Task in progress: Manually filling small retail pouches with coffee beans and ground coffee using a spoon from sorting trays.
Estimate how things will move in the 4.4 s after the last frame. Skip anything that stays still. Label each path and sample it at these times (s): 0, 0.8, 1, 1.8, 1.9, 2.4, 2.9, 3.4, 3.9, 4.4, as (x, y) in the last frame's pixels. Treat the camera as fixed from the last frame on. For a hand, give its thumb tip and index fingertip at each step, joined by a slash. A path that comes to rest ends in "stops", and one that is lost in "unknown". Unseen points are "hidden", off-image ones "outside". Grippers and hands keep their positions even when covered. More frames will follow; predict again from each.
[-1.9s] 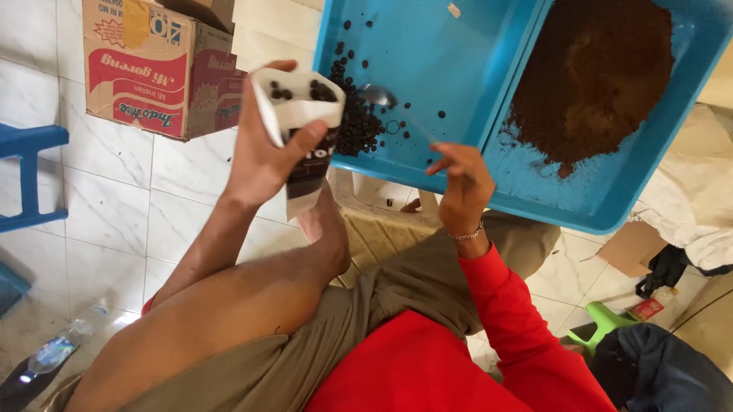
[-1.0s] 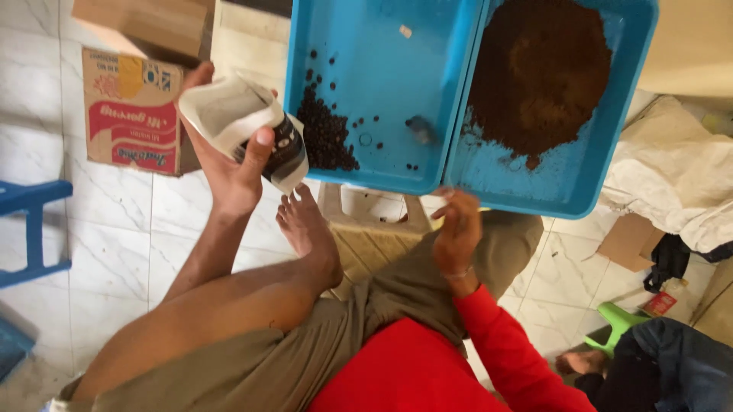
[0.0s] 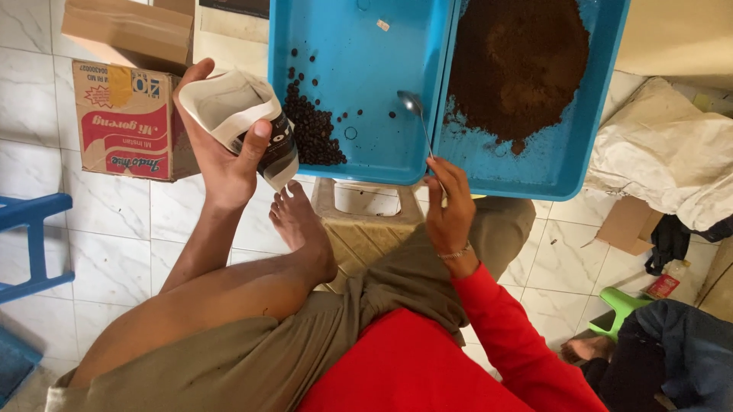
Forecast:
black and white coffee pouch: (243, 124) (255, 143) (277, 148) (256, 123) (236, 119) (205, 149) (135, 224) (214, 265) outside (96, 274)
long metal spoon: (425, 137) (376, 152) (406, 133) (429, 124) (414, 144) (397, 169) stops
left hand: (262, 127)/(206, 68) (280, 151)/(223, 82) (302, 173)/(272, 116) (289, 142)/(239, 71) (273, 130)/(202, 65) (245, 149)/(149, 92) (171, 223)/(6, 176) (263, 261)/(108, 211) (80, 139)/outside (142, 243)/outside
right hand: (432, 178)/(430, 161) (407, 159)/(400, 155) (454, 154)/(440, 144) (481, 174)/(468, 159) (450, 164)/(439, 159) (423, 198)/(427, 178) (404, 226)/(397, 219) (330, 247)/(318, 242) (357, 228)/(357, 212) (363, 212)/(367, 199)

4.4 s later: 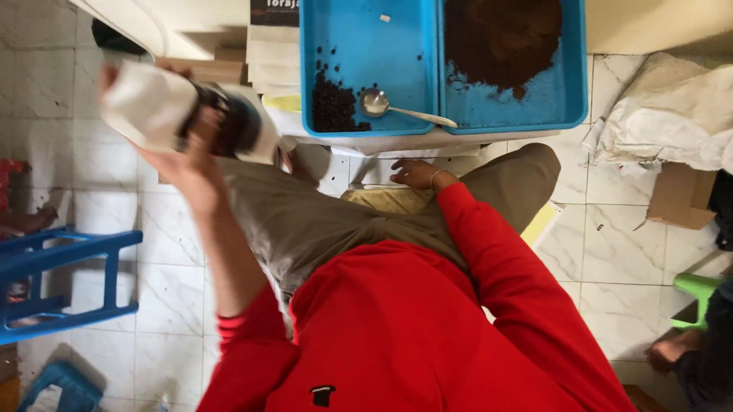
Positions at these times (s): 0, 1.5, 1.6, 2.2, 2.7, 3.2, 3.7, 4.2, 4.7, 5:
black and white coffee pouch: (189, 114) (277, 161) (278, 159) (350, 162) (354, 160) (333, 158) (323, 157) (354, 160) (329, 160) (336, 156)
long metal spoon: (409, 113) (409, 113) (409, 113) (409, 113) (409, 113) (409, 113) (409, 113) (408, 113) (380, 86) (373, 85)
left hand: (220, 94)/(108, 72) (297, 154)/(235, 130) (296, 152)/(235, 130) (369, 166)/(330, 130) (375, 192)/(346, 140) (361, 171)/(339, 146) (359, 172)/(327, 149) (377, 174)/(345, 136) (356, 167)/(314, 147) (363, 165)/(322, 142)
right hand: (390, 177)/(393, 173) (381, 180)/(386, 176) (378, 179)/(381, 174) (345, 197)/(358, 139) (348, 197)/(349, 161) (377, 174)/(375, 157) (452, 140)/(468, 126) (448, 129)/(447, 122) (390, 84)/(384, 79) (384, 80)/(378, 82)

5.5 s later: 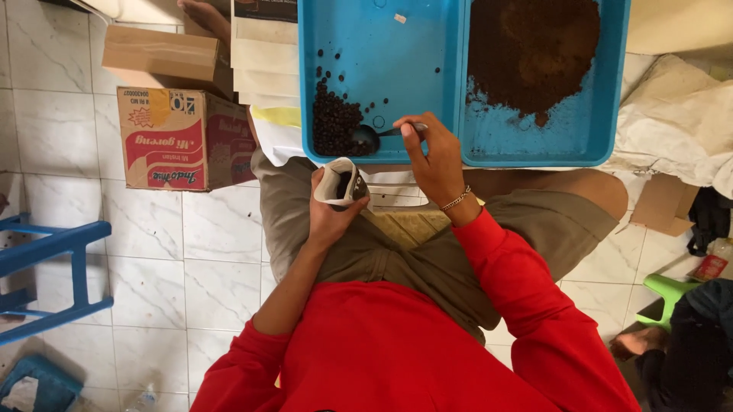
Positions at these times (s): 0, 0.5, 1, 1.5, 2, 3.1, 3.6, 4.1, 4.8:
black and white coffee pouch: (340, 184) (345, 187) (356, 182) (356, 185) (356, 181) (356, 180) (352, 175) stops
long metal spoon: (389, 133) (409, 113) (435, 116) (399, 154) (420, 125) (387, 105) (414, 108) (386, 151) (393, 90)
left hand: (373, 200)/(331, 169) (374, 201)/(333, 164) (382, 200)/(346, 159) (381, 204)/(346, 159) (378, 199)/(342, 160) (379, 200)/(343, 159) (376, 193)/(344, 161) (376, 192)/(341, 156) (380, 192)/(337, 155)
right hand: (405, 126)/(395, 126) (456, 95)/(434, 104) (503, 101)/(470, 98) (443, 144)/(414, 149) (496, 128)/(462, 122) (426, 91)/(411, 92) (483, 88)/(454, 88) (413, 139)/(394, 146) (424, 90)/(414, 86)

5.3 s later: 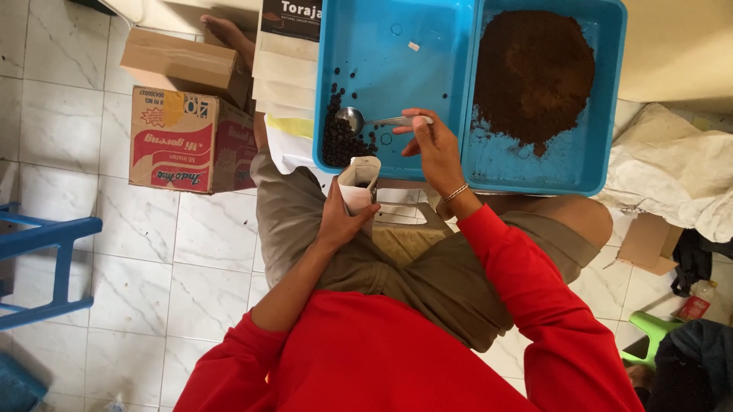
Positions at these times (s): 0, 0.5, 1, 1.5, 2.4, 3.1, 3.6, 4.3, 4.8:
long metal spoon: (384, 121) (426, 111) (410, 143) (416, 119) (401, 116) (387, 130) (387, 130) (390, 131) (419, 115)
left hand: (383, 204)/(348, 168) (382, 206)/(350, 170) (382, 206)/(347, 168) (365, 206)/(350, 173) (381, 212)/(347, 168) (372, 205)/(347, 178) (370, 203)/(350, 177) (376, 208)/(356, 179) (364, 196)/(353, 172)
right hand: (421, 117)/(403, 115) (491, 106)/(460, 101) (461, 124)/(431, 131) (477, 119)/(448, 116) (426, 117)/(417, 114) (410, 127)/(400, 126) (412, 126)/(400, 125) (419, 121)/(408, 124) (465, 108)/(447, 106)

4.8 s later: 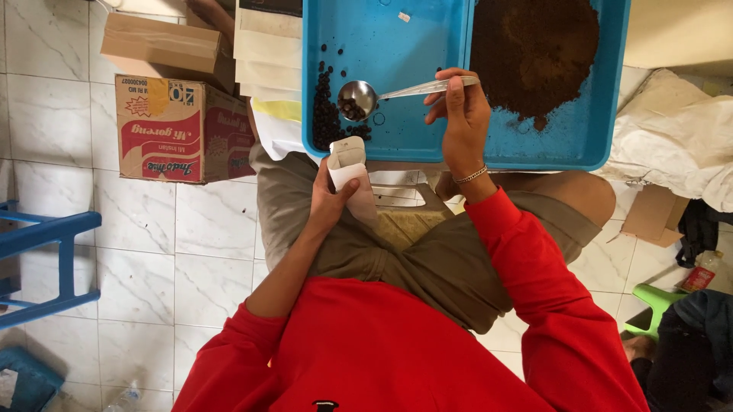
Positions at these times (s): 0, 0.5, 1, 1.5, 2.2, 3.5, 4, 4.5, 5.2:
black and white coffee pouch: (350, 174) (348, 176) (347, 175) (351, 175) (349, 180) (360, 188) (342, 185) (337, 181) (332, 175)
long metal spoon: (408, 90) (389, 111) (382, 129) (375, 147) (362, 172) (390, 157) (453, 123) (437, 104) (405, 130)
left hand: (356, 179)/(345, 155) (356, 182)/(345, 152) (358, 180)/(341, 142) (363, 187)/(345, 153) (377, 204)/(359, 159) (375, 195)/(347, 161) (367, 203)/(329, 156) (362, 199)/(323, 157) (356, 191)/(321, 155)
right hand: (456, 80)/(438, 79) (436, 90)/(419, 93) (418, 110)/(397, 118) (368, 155)/(362, 149) (363, 175)/(359, 184) (386, 152)/(382, 155) (479, 123)/(479, 119) (437, 121)/(433, 103) (415, 146)/(409, 133)

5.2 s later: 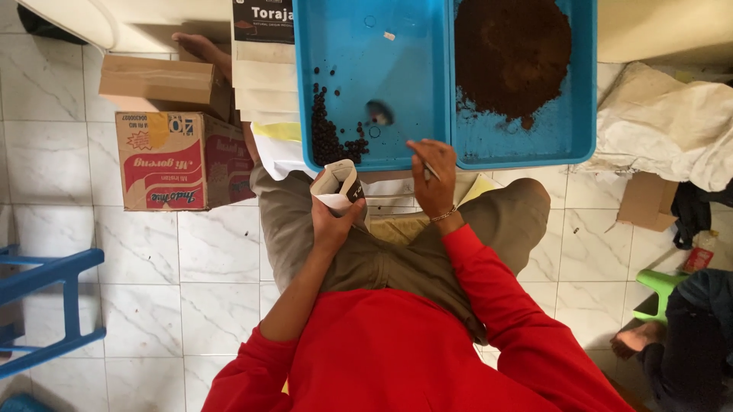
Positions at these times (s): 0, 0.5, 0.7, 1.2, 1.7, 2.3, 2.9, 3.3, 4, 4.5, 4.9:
long metal spoon: (404, 140) (399, 144) (404, 145) (398, 161) (378, 162) (410, 134) (389, 160) (391, 137) (354, 81) (361, 123) (364, 127)
left hand: (362, 202)/(326, 171) (361, 201)/(326, 172) (361, 201)/(326, 172) (360, 201)/(326, 172) (366, 206)/(328, 172) (376, 200)/(324, 175) (375, 199)/(329, 170) (377, 195)/(329, 170) (373, 196)/(330, 170) (370, 195)/(332, 169) (370, 194)/(340, 175)
right hand: (415, 154)/(408, 142) (412, 155)/(403, 145) (423, 160)/(411, 152) (408, 170)/(402, 165) (391, 172)/(383, 164) (442, 140)/(424, 131) (418, 154)/(398, 155) (439, 140)/(414, 133) (376, 88)/(365, 79) (389, 115)/(374, 115) (390, 121)/(376, 120)

